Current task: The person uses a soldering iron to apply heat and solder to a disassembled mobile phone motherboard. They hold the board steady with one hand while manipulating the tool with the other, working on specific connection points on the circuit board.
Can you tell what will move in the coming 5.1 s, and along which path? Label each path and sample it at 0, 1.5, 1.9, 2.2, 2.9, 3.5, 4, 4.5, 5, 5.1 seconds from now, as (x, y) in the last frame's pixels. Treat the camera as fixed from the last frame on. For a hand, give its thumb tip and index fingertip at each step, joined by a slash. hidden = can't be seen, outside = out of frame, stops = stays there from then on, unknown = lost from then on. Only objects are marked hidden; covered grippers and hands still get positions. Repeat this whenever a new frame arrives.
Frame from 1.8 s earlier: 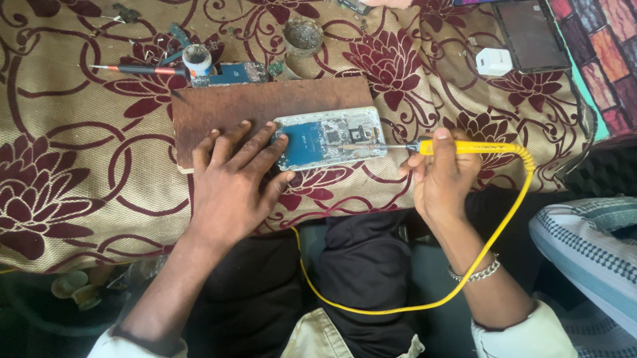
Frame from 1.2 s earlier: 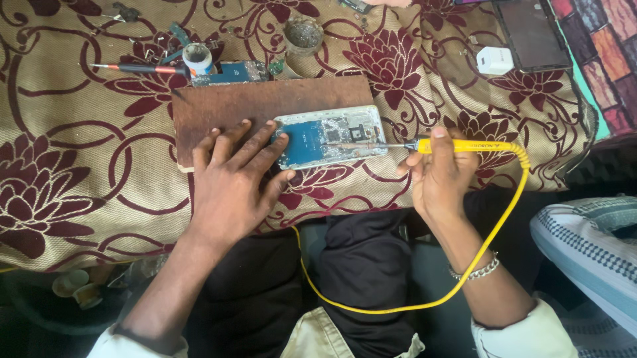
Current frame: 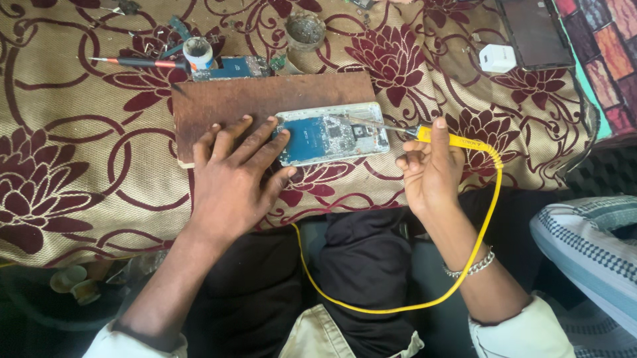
yellow soldering iron: (435, 136) (451, 140) (446, 142) (437, 147) (437, 146) (434, 149) (427, 149) stops
left hand: (292, 173)/(283, 133) (290, 173)/(282, 133) (288, 174)/(278, 134) (287, 174)/(276, 131) (283, 178)/(269, 129) (278, 173)/(260, 123) (289, 182)/(272, 128) (283, 175)/(267, 138) stops
right hand: (446, 121)/(427, 136) (472, 125)/(443, 136) (463, 127)/(437, 138) (452, 128)/(430, 138) (448, 133)/(430, 136) (442, 138)/(428, 139) (431, 143)/(417, 141) (433, 144)/(419, 139) (438, 145)/(421, 140) (439, 145)/(421, 139)

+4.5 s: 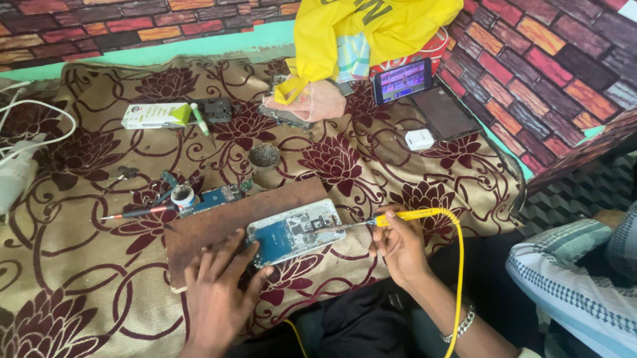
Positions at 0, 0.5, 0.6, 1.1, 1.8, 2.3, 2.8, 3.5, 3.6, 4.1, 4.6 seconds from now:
yellow soldering iron: (389, 219) (389, 219) (390, 220) (394, 220) (395, 221) (393, 224) (396, 224) (406, 219) (407, 219) (403, 219) (401, 219)
right hand: (392, 213)/(381, 212) (395, 214)/(381, 213) (396, 214)/(382, 212) (402, 213)/(387, 212) (407, 215)/(390, 212) (402, 218)/(389, 215) (404, 218)/(392, 214) (418, 209)/(402, 216) (418, 210)/(402, 218) (414, 210)/(399, 220) (412, 209)/(397, 218)

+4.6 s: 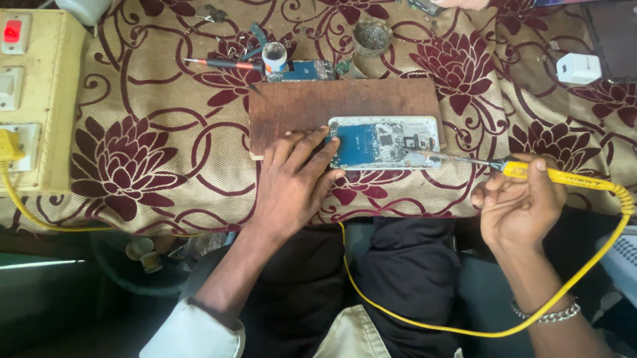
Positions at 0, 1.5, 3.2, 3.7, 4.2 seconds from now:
right hand: (547, 163)/(518, 169) (540, 158)/(515, 169) (529, 156)/(512, 159) stops

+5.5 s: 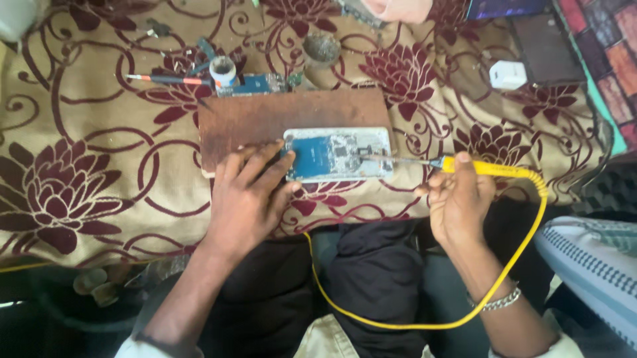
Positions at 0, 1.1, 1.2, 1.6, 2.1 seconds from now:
yellow soldering iron: (459, 166) (451, 168) (452, 169) (450, 166) (440, 162)
left hand: (296, 189)/(289, 155) (308, 190)/(290, 148) stops
right hand: (464, 155)/(452, 168) (457, 160)/(442, 170) (457, 160)/(443, 170) (456, 158)/(440, 169) (448, 155)/(433, 166)

